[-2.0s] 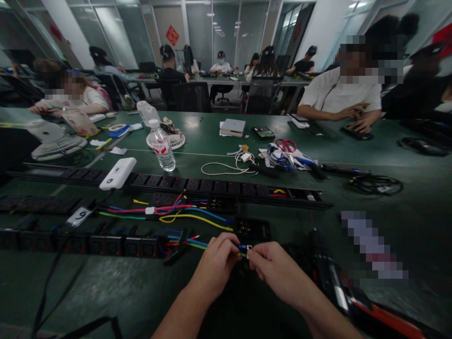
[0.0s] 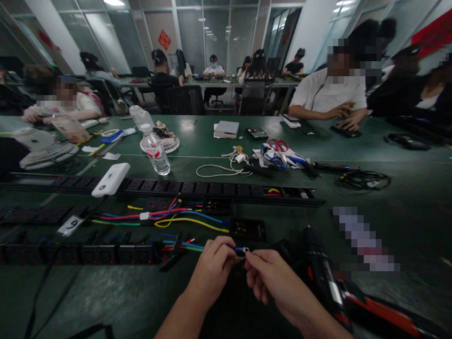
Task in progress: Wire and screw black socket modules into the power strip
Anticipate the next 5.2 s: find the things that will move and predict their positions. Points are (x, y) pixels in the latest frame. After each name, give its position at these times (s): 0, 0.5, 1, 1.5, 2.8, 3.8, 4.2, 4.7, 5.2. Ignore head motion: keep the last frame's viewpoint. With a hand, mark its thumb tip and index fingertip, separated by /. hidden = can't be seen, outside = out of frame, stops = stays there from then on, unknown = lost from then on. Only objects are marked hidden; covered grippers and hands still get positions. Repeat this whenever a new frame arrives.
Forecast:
left hand: (232, 256)/(235, 258) (230, 257)/(233, 259) (232, 263)/(235, 258) (231, 258)/(233, 249) (232, 260)/(235, 259) (235, 260)/(237, 266) (232, 259)/(236, 266) (232, 261)/(235, 263) (236, 259)/(240, 265)
right hand: (246, 250)/(244, 268) (244, 261)/(243, 271) (251, 265)/(246, 272) (253, 262)/(249, 265) (248, 257)/(249, 278) (251, 258)/(251, 281) (249, 255)/(248, 272) (249, 254)/(249, 277) (248, 254)/(251, 277)

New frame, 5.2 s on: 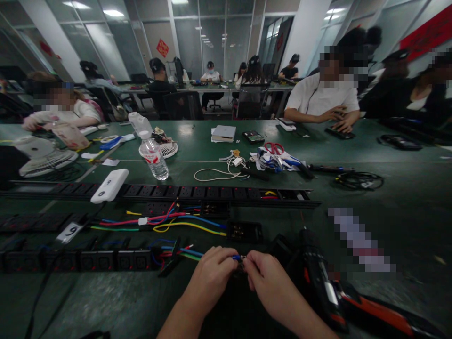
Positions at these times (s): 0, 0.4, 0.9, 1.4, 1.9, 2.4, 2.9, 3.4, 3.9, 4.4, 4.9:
left hand: (233, 262)/(237, 268) (232, 262)/(237, 268) (233, 264)/(237, 251) (237, 259)/(237, 269) (235, 264)/(232, 270) stops
right hand: (245, 257)/(248, 279) (245, 257)/(248, 276) (246, 259)/(248, 276) (247, 260)/(248, 277) (248, 262)/(248, 277) (247, 262)/(246, 276) (246, 242)/(244, 214) (246, 247)/(240, 225) (249, 246)/(241, 227) (251, 246)/(243, 225) (252, 237)/(245, 218)

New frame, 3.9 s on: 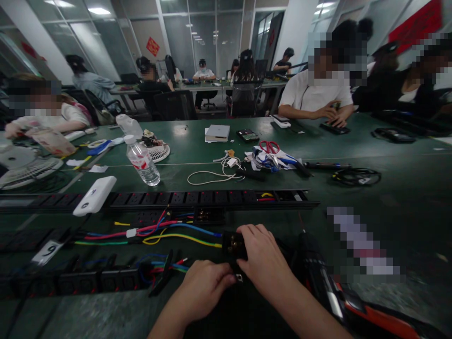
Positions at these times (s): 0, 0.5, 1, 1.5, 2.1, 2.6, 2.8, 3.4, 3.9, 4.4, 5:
black socket module: (281, 256) (281, 256) (281, 256) (281, 256) (281, 256) (280, 266) (280, 270) (267, 276) (258, 279) (254, 281) (252, 280)
left hand: (232, 275)/(229, 285) (232, 275)/(229, 284) (231, 272)/(229, 282) (231, 270)/(226, 283) (228, 270)/(223, 279) (230, 269)/(226, 283) (231, 269)/(227, 283) (231, 269)/(225, 285) (231, 271)/(225, 287) (228, 271)/(228, 282) (224, 273)/(228, 267)
right hand: (245, 256)/(237, 235) (247, 255)/(238, 232) (248, 245)/(241, 225) (239, 269)/(240, 284) (239, 264)/(241, 284) (266, 258)/(259, 251) (297, 298)/(269, 241) (274, 288)/(264, 263) (266, 294)/(256, 265) (264, 291)/(257, 271) (265, 289)/(257, 270)

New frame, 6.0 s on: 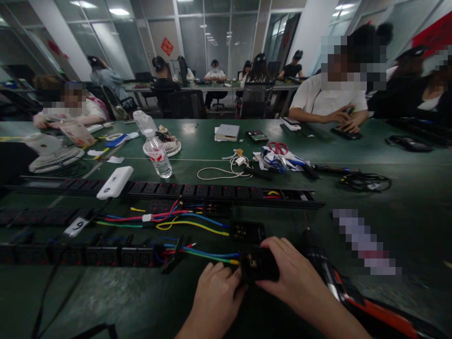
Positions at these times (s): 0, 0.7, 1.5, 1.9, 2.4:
left hand: (239, 284)/(243, 275) (227, 287)/(228, 287) (225, 278)/(228, 278) (243, 289)/(241, 282) (248, 292)/(247, 282)
right hand: (265, 276)/(261, 253) (264, 287)/(262, 261) (264, 288)/(260, 247) (257, 302)/(252, 284) (264, 299)/(257, 285)

